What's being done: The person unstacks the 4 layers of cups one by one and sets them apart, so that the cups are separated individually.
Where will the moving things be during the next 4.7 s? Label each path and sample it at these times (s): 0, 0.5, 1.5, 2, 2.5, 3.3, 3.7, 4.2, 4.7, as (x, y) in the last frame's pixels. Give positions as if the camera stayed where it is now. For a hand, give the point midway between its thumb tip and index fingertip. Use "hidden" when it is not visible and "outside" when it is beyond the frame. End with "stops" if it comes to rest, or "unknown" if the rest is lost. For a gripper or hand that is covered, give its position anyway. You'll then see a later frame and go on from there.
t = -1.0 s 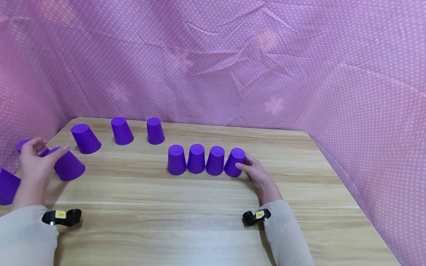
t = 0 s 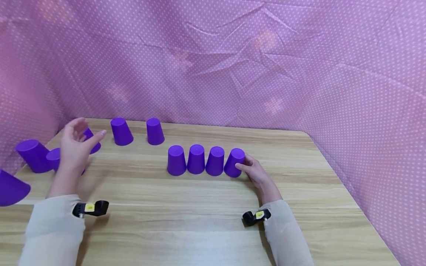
purple plastic cup: (176, 160) (176, 160) (176, 160) (177, 161) (177, 162) (165, 157) (148, 154) (133, 152) (121, 150)
left hand: (92, 125) (130, 132) (173, 151) (176, 155) (176, 155) (162, 149) (146, 147) (128, 143) (116, 141)

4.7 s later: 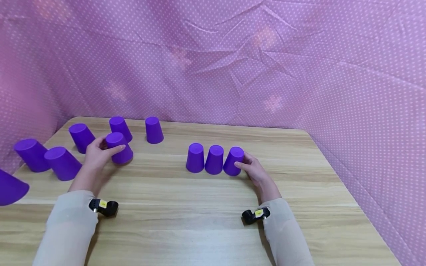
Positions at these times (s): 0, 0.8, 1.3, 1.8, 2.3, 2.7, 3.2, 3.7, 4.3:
left hand: (115, 139) (112, 141) (111, 140) (107, 136) (106, 128) (115, 118) (143, 118) (168, 130) (186, 140)

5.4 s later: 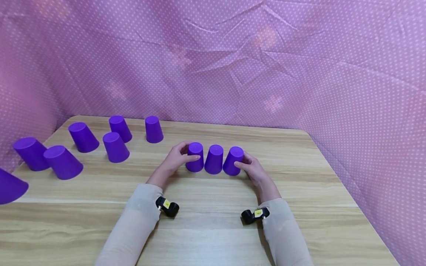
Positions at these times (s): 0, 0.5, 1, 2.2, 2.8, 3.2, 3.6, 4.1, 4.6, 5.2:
purple plastic cup: (194, 157) (192, 156) (187, 153) (140, 157) (107, 164) (82, 172) (65, 181) (47, 192) (39, 198) (36, 198)
left hand: (194, 150) (191, 148) (185, 145) (136, 149) (100, 157) (74, 165) (57, 173) (38, 184) (29, 189) (25, 189)

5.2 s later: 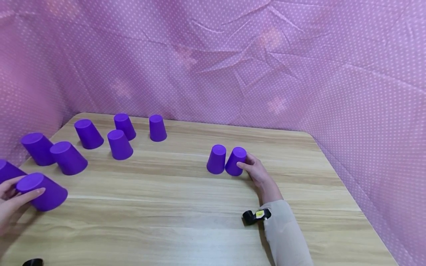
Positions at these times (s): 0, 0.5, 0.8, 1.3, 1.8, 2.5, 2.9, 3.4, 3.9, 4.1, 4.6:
left hand: (32, 183) (32, 179) (31, 171) (33, 151) (62, 142) (121, 143) (155, 143) (189, 146) (207, 149) (211, 150) (216, 152)

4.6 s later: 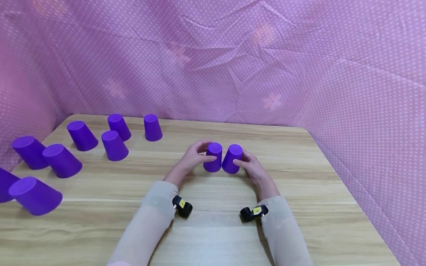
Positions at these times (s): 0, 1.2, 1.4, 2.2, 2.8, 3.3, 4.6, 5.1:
purple plastic cup: (213, 157) (207, 156) (203, 154) (181, 151) (153, 158) (129, 161) (109, 172) (109, 171)
left hand: (211, 149) (206, 148) (201, 146) (177, 144) (147, 150) (121, 152) (101, 162) (102, 162)

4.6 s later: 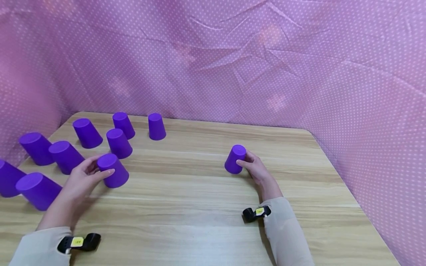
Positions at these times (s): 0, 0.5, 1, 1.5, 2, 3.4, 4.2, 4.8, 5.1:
purple plastic cup: (235, 160) (235, 160) (235, 159) (235, 158) (232, 153) (177, 137) (157, 147) (153, 151) (153, 151)
right hand: (234, 156) (234, 155) (234, 155) (234, 154) (231, 149) (174, 131) (152, 141) (148, 146) (148, 146)

